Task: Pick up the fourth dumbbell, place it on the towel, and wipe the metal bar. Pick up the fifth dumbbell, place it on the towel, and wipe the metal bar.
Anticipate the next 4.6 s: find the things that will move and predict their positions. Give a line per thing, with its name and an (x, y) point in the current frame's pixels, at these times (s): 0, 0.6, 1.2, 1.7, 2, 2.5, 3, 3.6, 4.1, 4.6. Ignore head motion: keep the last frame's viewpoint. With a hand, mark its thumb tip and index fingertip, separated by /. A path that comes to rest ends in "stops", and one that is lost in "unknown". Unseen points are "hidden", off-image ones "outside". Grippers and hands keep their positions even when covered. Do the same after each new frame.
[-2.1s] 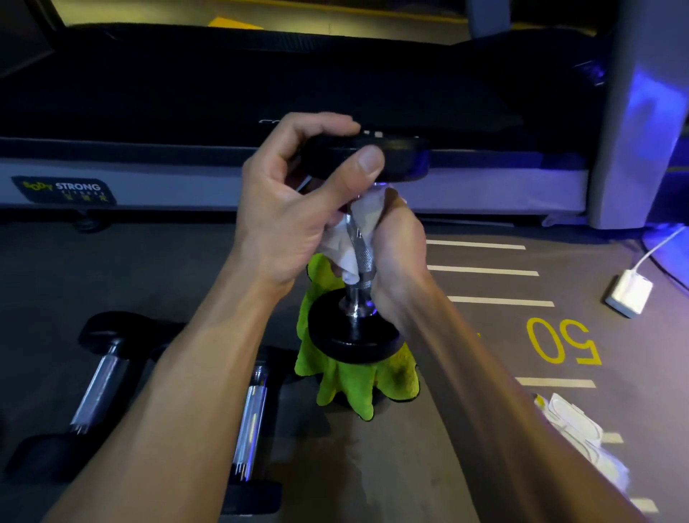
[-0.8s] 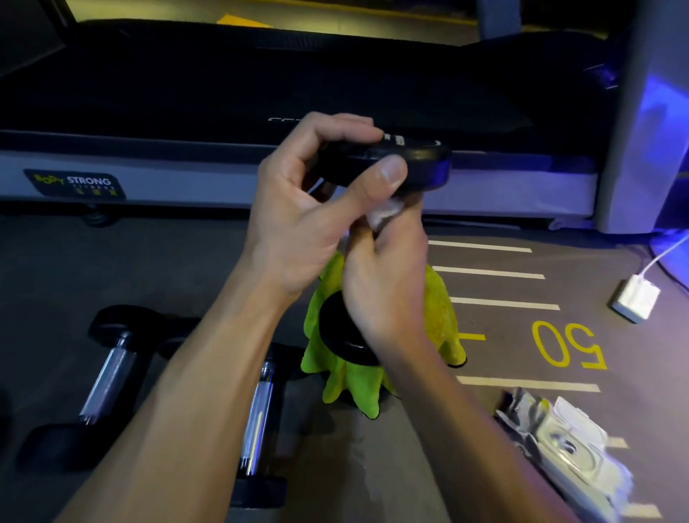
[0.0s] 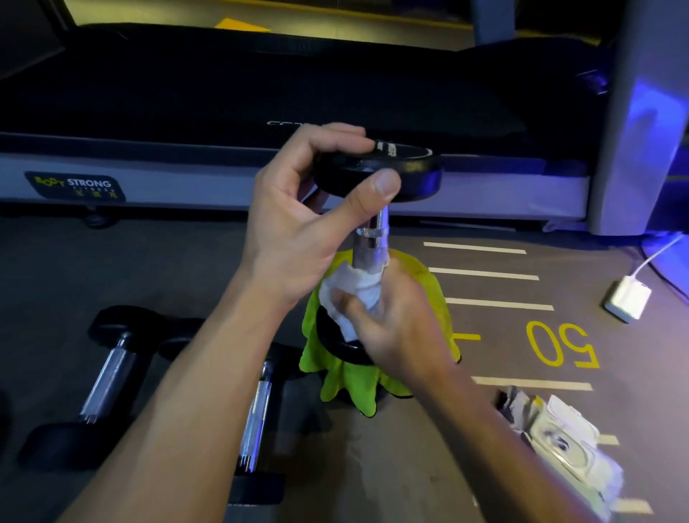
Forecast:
small black dumbbell with chrome bar: (369, 248) (366, 255) (255, 332) outside outside outside outside hidden hidden hidden
small black dumbbell with chrome bar: hidden hidden outside outside outside outside outside (371, 223) (409, 245) (410, 258)
white wet wipe: (350, 293) (381, 303) (296, 384) outside outside outside outside (468, 301) (461, 264) (416, 295)
left hand: (383, 176)/(365, 150) (386, 233)/(330, 188) (262, 312)/(280, 331) outside outside outside outside (381, 195)/(370, 172) (422, 224)/(403, 208) (435, 226)/(373, 108)
right hand: (338, 291)/(349, 274) (359, 299)/(359, 314) (305, 381)/(294, 399) outside outside outside outside (489, 297)/(477, 299) (460, 261)/(463, 272) (415, 312)/(422, 319)

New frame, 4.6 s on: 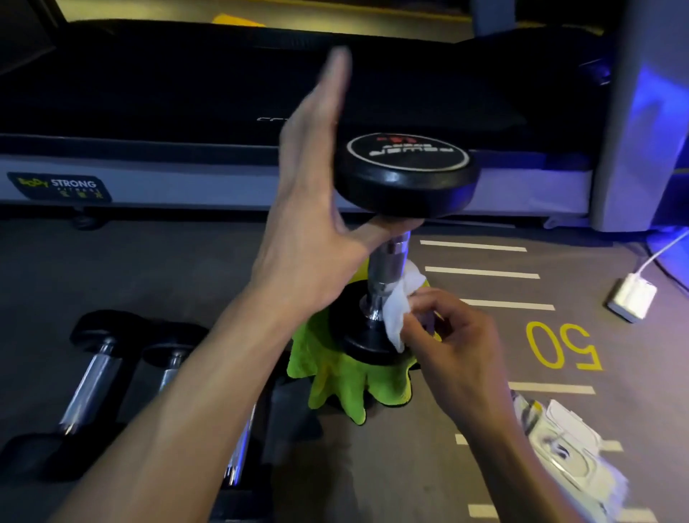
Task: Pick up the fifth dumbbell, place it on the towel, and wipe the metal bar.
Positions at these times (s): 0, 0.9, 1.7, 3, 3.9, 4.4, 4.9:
small black dumbbell with chrome bar: (386, 264) (388, 241) (388, 240) (391, 231) (393, 228) (403, 231) (391, 227)
white wet wipe: (401, 302) (386, 290) (444, 257) (377, 243) (379, 180) (387, 197) (394, 213)
left hand: (417, 227)/(347, 98) (411, 181)/(375, 122) (409, 189)/(376, 122) (409, 123)/(397, 124) (385, 102)/(395, 124) (410, 115)/(421, 124) (387, 112)/(402, 115)
right hand: (400, 320)/(406, 328) (361, 287)/(387, 294) (435, 274)/(442, 272) (385, 254)/(379, 239) (384, 186)/(394, 191) (426, 184)/(424, 178) (390, 221)/(393, 213)

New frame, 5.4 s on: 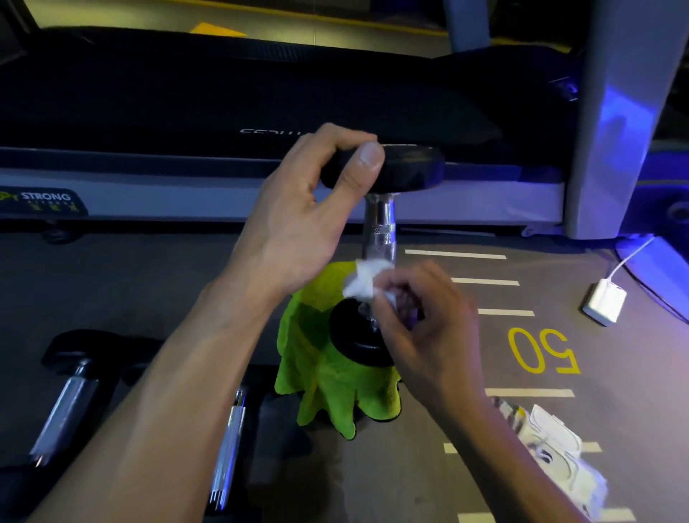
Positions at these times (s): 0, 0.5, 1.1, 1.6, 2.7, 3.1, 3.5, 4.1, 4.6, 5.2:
small black dumbbell with chrome bar: (378, 248) (376, 250) (386, 255) (384, 259) (376, 252) (374, 242) (373, 243) (372, 258) (361, 260) (367, 267)
white wet wipe: (368, 280) (380, 276) (359, 293) (338, 314) (365, 296) (368, 282) (371, 287) (397, 302) (361, 319) (326, 324)
left hand: (370, 147)/(383, 149) (365, 139)/(377, 144) (393, 149)/(391, 142) (380, 152)/(383, 147) (354, 147)/(385, 138) (348, 143)/(376, 136) (340, 145)/(369, 142) (380, 165)/(381, 145) (357, 175)/(364, 153) (383, 175)/(370, 154)
right hand: (379, 295)/(377, 292) (382, 292)/(387, 288) (362, 313)/(364, 325) (353, 324)/(354, 343) (359, 298)/(371, 303) (367, 282)/(374, 283) (368, 284)/(377, 290) (387, 312)/(382, 312) (379, 346)/(356, 342) (341, 352)/(323, 342)

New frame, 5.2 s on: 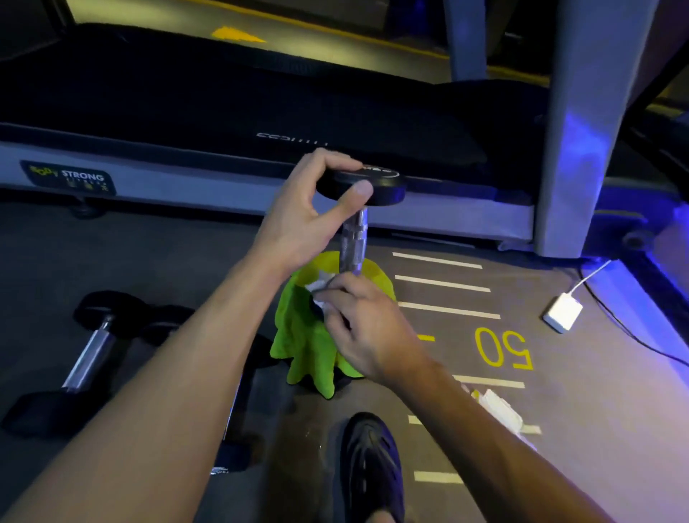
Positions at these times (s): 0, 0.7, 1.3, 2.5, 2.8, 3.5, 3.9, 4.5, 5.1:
small black dumbbell with chrome bar: (352, 246) (357, 243) (359, 237) (353, 231) stops
white wet wipe: (320, 288) (368, 281) (386, 246) (349, 214) (348, 216) (351, 215) (361, 210) (339, 277) (351, 287)
left hand: (367, 183)/(360, 169) (372, 176)/(366, 167) (372, 174)/(369, 164) (364, 163)/(362, 157) (359, 160)/(364, 158) (355, 163)/(359, 161) (352, 165)/(358, 161) stops
right hand: (329, 307)/(316, 303) (372, 294)/(355, 286) (390, 262)/(392, 256) (365, 205)/(359, 207) (363, 217)/(354, 216) (368, 215)/(369, 208) (369, 210)/(370, 211) (341, 280)/(344, 279) (361, 284)/(357, 292)

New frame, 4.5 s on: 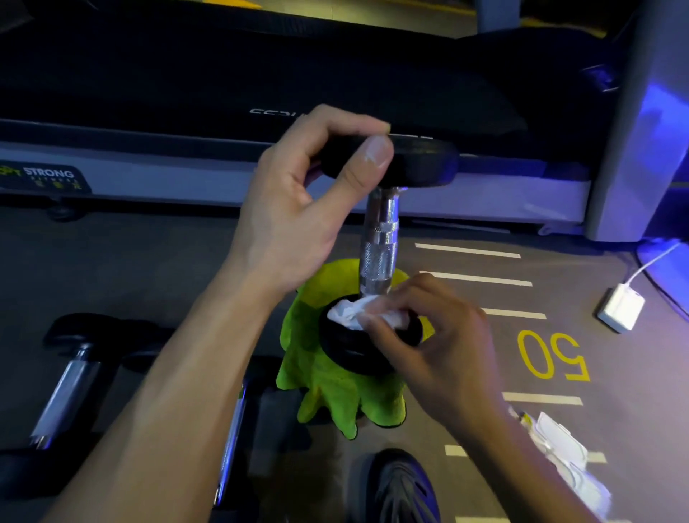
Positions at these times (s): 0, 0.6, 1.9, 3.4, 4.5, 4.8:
small black dumbbell with chrome bar: (378, 252) (380, 256) (368, 268) (358, 253) (360, 259) (361, 259)
white wet wipe: (361, 313) (380, 326) (348, 323) (360, 249) (388, 234) (398, 194)
left hand: (377, 144)/(382, 137) (373, 149)/(384, 136) (400, 171)/(373, 143) (356, 147)/(347, 130) (360, 159)/(351, 135) (369, 156)/(361, 135)
right hand: (364, 317)/(369, 315) (394, 322)/(388, 334) (352, 347)/(331, 345) (366, 250)/(371, 260) (400, 197)/(394, 206) (372, 215)/(370, 207)

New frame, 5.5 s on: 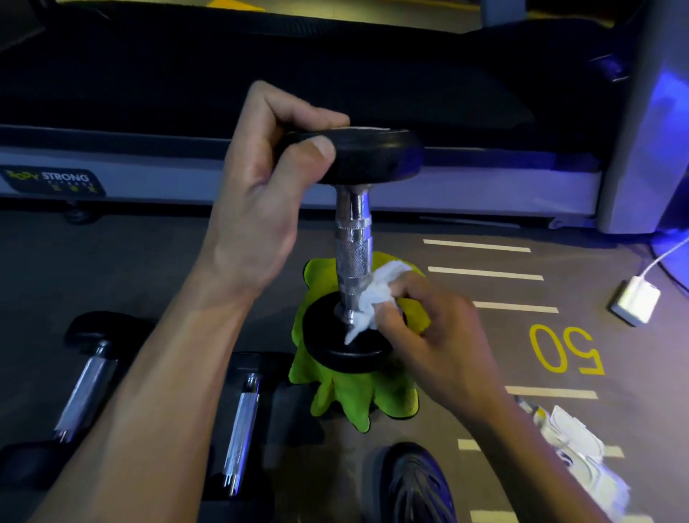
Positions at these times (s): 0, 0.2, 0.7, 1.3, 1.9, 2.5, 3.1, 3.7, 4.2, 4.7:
small black dumbbell with chrome bar: (354, 250) (361, 249) (381, 258) (381, 254) (377, 257) (369, 257) (357, 258) (375, 269) (381, 259) (379, 259)
white wet wipe: (375, 294) (377, 293) (393, 293) (370, 317) (345, 306) (357, 319) (345, 311) (405, 314) (394, 281) (386, 245)
left hand: (323, 143)/(325, 124) (342, 140)/(357, 118) (385, 155)/(399, 131) (387, 150)/(399, 129) (384, 154)/(392, 130) (369, 157)/(375, 132) (350, 157)/(355, 126) (389, 175)/(393, 144) (394, 158)/(399, 133) (390, 153)/(395, 130)
right hand: (379, 300)/(387, 314) (368, 311)/(385, 324) (382, 307)/(365, 290) (361, 318)/(373, 330) (339, 299)/(352, 287) (344, 312)/(342, 304) (328, 309)/(345, 297) (386, 314)/(386, 318) (394, 272)/(378, 281) (406, 227)/(357, 238)

